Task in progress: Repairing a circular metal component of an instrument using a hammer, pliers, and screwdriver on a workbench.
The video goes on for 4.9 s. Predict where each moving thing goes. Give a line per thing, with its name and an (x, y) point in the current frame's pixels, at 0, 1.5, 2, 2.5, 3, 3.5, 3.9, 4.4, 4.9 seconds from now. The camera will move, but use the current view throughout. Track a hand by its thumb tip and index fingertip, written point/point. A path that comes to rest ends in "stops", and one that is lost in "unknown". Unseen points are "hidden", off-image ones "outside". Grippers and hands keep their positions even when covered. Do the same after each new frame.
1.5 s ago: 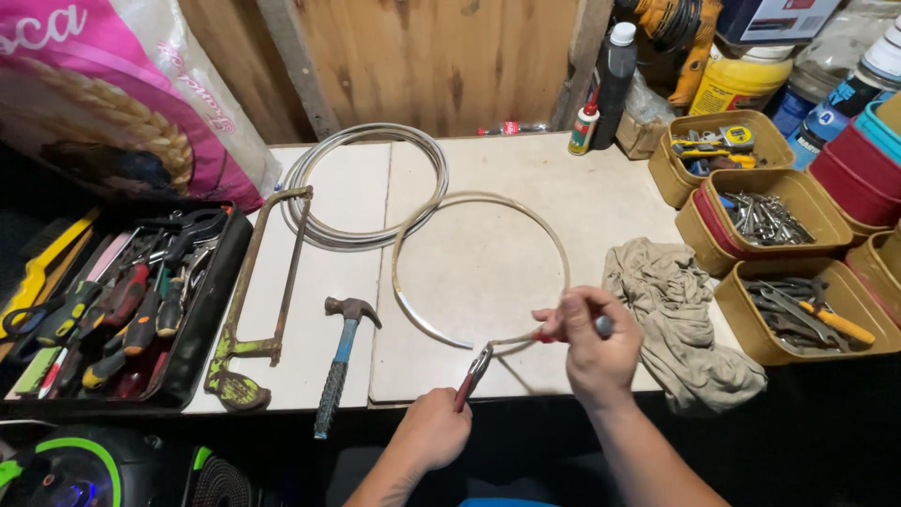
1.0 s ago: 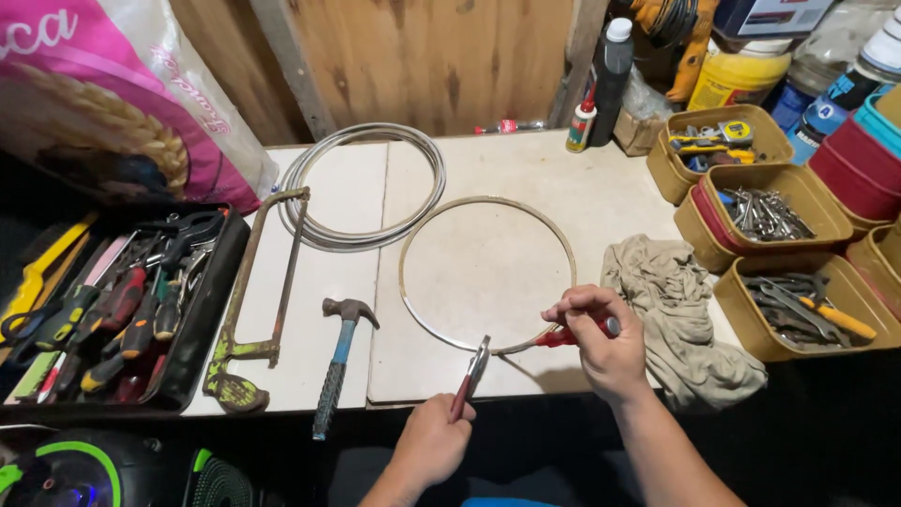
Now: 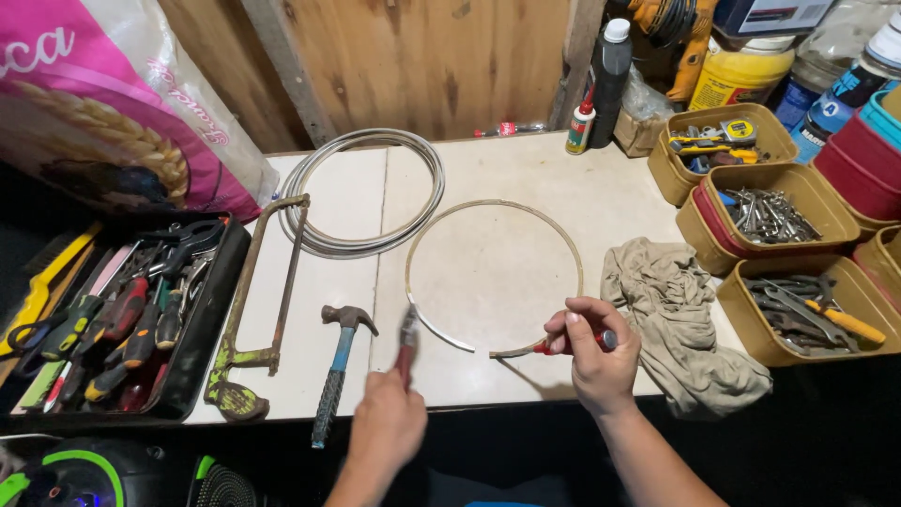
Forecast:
brass-colored open metal ring: (494, 277) (503, 279) (514, 277) stops
red-handled pliers: (405, 352) (411, 319) stops
red-handled screwdriver: (558, 345) hidden hidden hidden (493, 340) (499, 343) (497, 339) (509, 335) (506, 344)
left hand: (410, 389)/(405, 388) (507, 340)/(501, 350) (500, 329)/(494, 331) (482, 327)/(479, 331) (473, 332)/(467, 338) (476, 332)/(471, 340) (476, 330)/(473, 340) (483, 332)/(476, 341) (483, 334)/(478, 347)
right hand: (573, 315)/(567, 307) (535, 353)/(537, 348) stops

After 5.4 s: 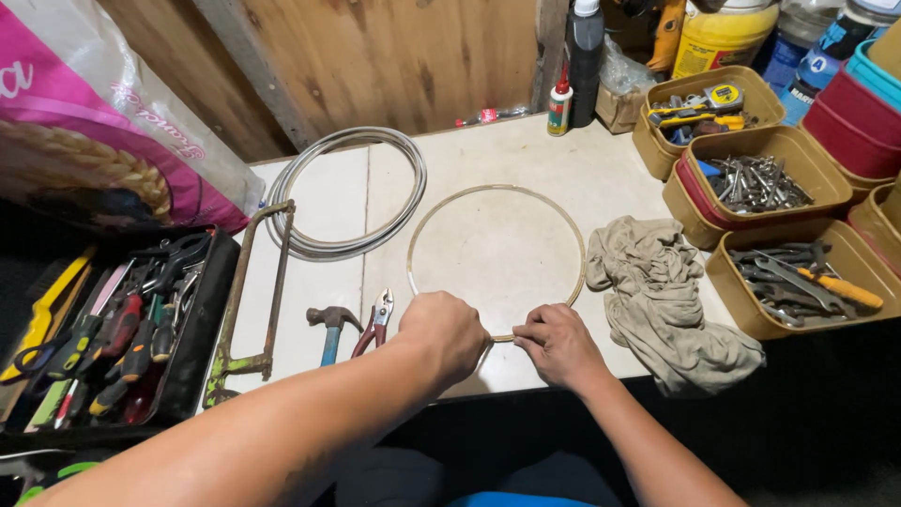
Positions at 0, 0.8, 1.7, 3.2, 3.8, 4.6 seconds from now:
red-handled screwdriver: (471, 336) (472, 336) (480, 333) (436, 318) (366, 350) (307, 329)
left hand: (465, 341)/(459, 348) (447, 325)/(444, 333) (459, 329)/(452, 340) (440, 321)/(414, 321) (370, 369)/(358, 339) (408, 360)/(405, 345)
right hand: (516, 340)/(515, 335) (515, 338)/(513, 333) (515, 337)/(513, 332) (551, 330)/(539, 303) (575, 310)/(582, 293) (525, 308)/(527, 310)

